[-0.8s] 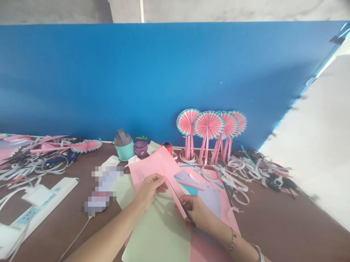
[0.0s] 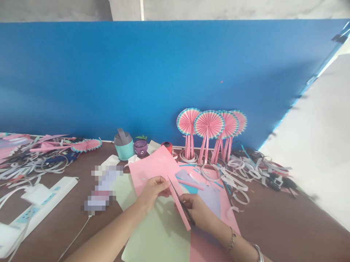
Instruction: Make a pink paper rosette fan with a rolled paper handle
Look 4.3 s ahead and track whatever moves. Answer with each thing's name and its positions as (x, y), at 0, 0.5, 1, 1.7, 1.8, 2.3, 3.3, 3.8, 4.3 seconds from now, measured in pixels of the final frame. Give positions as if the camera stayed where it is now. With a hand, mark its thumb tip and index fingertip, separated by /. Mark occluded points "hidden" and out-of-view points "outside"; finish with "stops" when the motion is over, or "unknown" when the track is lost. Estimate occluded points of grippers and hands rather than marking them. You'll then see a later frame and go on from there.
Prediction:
black-handled scissors: (181, 202) (180, 201) (181, 201) (181, 201) (181, 201) (181, 201) (197, 184) (199, 182) hidden
narrow pink paper strip: (180, 208) (182, 213) (183, 215) (185, 221) (184, 221) (185, 222) (178, 206) (155, 176) (156, 179)
left hand: (172, 181)/(166, 188) (170, 178)/(167, 186) (173, 181)/(168, 189) (173, 182)/(168, 189) (174, 183)/(168, 189) (177, 186)/(170, 193) (167, 177)/(163, 183) (140, 164)/(137, 167) (142, 164)/(138, 168)
right hand: (183, 214)/(178, 212) (177, 214)/(178, 213) (176, 212)/(179, 211) (178, 212)/(178, 211) (180, 213)/(178, 211) (182, 212)/(177, 209) (198, 189)/(199, 182) (179, 190)/(181, 191) (185, 171)/(185, 165)

